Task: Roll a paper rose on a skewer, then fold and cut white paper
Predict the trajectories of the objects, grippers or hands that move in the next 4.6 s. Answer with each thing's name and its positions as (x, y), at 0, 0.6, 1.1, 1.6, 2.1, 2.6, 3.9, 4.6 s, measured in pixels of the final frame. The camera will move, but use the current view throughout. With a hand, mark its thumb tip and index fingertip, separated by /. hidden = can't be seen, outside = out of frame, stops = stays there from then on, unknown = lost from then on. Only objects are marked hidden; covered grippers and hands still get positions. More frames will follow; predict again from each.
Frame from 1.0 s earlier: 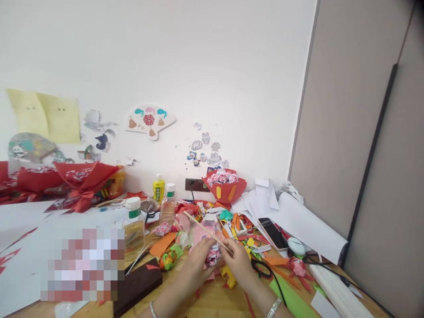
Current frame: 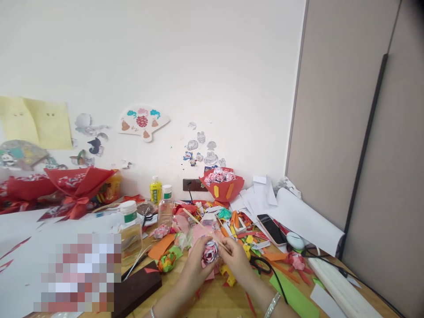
wooden skewer: (205, 230) (201, 234) (197, 239) (191, 247) (198, 239) (201, 234) (205, 229) (201, 236)

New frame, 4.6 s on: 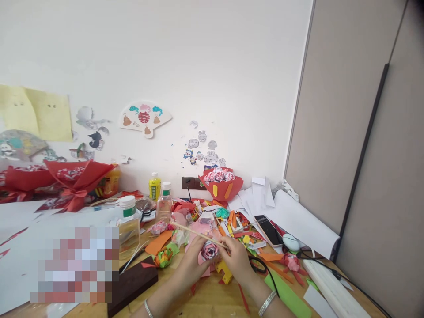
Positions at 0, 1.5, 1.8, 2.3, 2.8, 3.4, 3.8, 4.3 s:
wooden skewer: (199, 234) (193, 245) (194, 244) (192, 244) (201, 229) (204, 228) (197, 237) (197, 238)
left hand: (213, 257)/(216, 241) (211, 257)/(214, 239) (208, 258)/(214, 240) (209, 258)/(214, 240) (212, 253)/(210, 235) (210, 255)/(209, 239) (208, 257)/(213, 243) (208, 258)/(213, 242)

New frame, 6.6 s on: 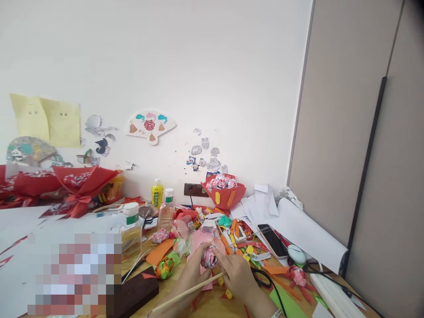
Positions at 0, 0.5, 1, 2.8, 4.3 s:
wooden skewer: (189, 292) (187, 296) (195, 294) (198, 306) (200, 308)
left hand: (210, 266)/(214, 246) (207, 264)/(213, 243) (204, 267)/(213, 245) (208, 261)/(208, 244) (203, 261)/(205, 247)
right hand: (221, 266)/(213, 249) (220, 268)/(213, 248) (218, 270)/(213, 250) (215, 275)/(206, 255) (215, 282)/(203, 258)

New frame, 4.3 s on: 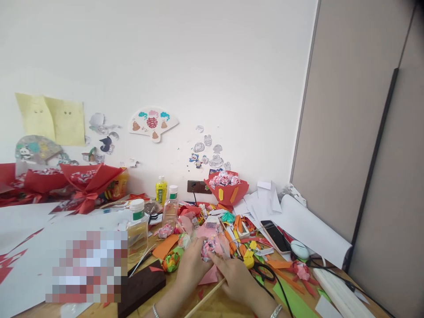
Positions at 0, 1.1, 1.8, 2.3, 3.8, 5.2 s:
left hand: (206, 256)/(208, 242) (207, 253)/(208, 239) (214, 252)/(212, 235) (215, 251)/(211, 233) (212, 258)/(216, 240) (217, 260)/(215, 241)
right hand: (219, 275)/(207, 252) (220, 274)/(208, 250) (219, 272)/(211, 248) (221, 266)/(214, 244) (219, 270)/(208, 256) (221, 264)/(215, 243)

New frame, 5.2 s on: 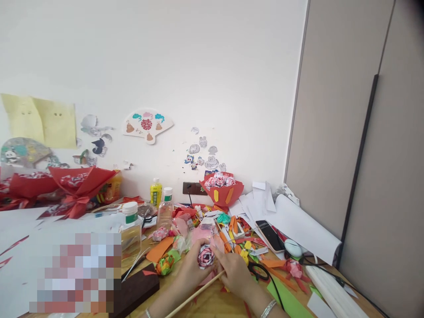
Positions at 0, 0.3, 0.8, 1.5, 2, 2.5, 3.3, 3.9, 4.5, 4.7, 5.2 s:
pink and white patterned paper rose: (205, 256) (206, 257) (205, 258) (206, 257) (204, 255) (203, 250) (202, 249) (202, 248) (203, 250) (203, 250) (209, 261)
wooden skewer: (195, 295) (190, 292) (188, 294) (189, 296) (189, 296) (193, 295) (272, 229) (275, 221) (265, 228) (265, 216) (213, 231)
left hand: (212, 261)/(211, 243) (210, 264)/(212, 245) (208, 264)/(210, 241) (209, 262)/(209, 240) (210, 259)/(209, 238) (210, 254)/(208, 238) (211, 252)/(206, 239) (211, 251)/(206, 237) (211, 253)/(207, 240) (212, 254)/(208, 241) (218, 269)/(216, 248)
right hand: (216, 265)/(210, 245) (218, 266)/(211, 245) (218, 267)/(210, 246) (216, 268)/(209, 246) (216, 269)/(211, 244) (218, 262)/(212, 242) (283, 237)/(280, 236) (283, 235)/(280, 233) (281, 240)/(275, 232) (279, 232)/(274, 226) (231, 251)/(223, 246)

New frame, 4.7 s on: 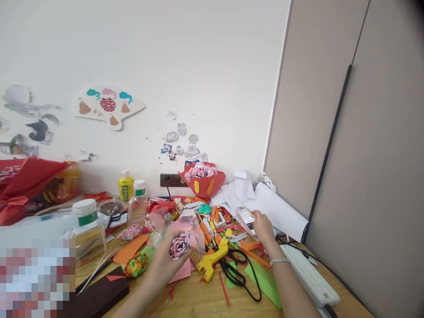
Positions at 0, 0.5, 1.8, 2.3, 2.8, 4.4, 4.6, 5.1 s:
pink and white patterned paper rose: (180, 246) (186, 257) (179, 243) (179, 244) (179, 244) (140, 244) (140, 245) (140, 250)
wooden skewer: (244, 205) (192, 225) (176, 240) (177, 240) (177, 239) (204, 215) (205, 217) (209, 215)
clear plastic bag: (156, 238) (156, 238) (156, 238) (156, 238) (156, 238) (156, 238) (154, 233) (171, 205)
left hand: (189, 249)/(185, 236) (195, 263)/(193, 242) (189, 246)/(182, 233) (189, 247)/(183, 234) (190, 249)/(184, 234) (145, 246)/(144, 228) (158, 228)/(149, 236) (156, 200)/(159, 206)
right hand: (257, 219)/(252, 213) (210, 242)/(202, 239) unknown

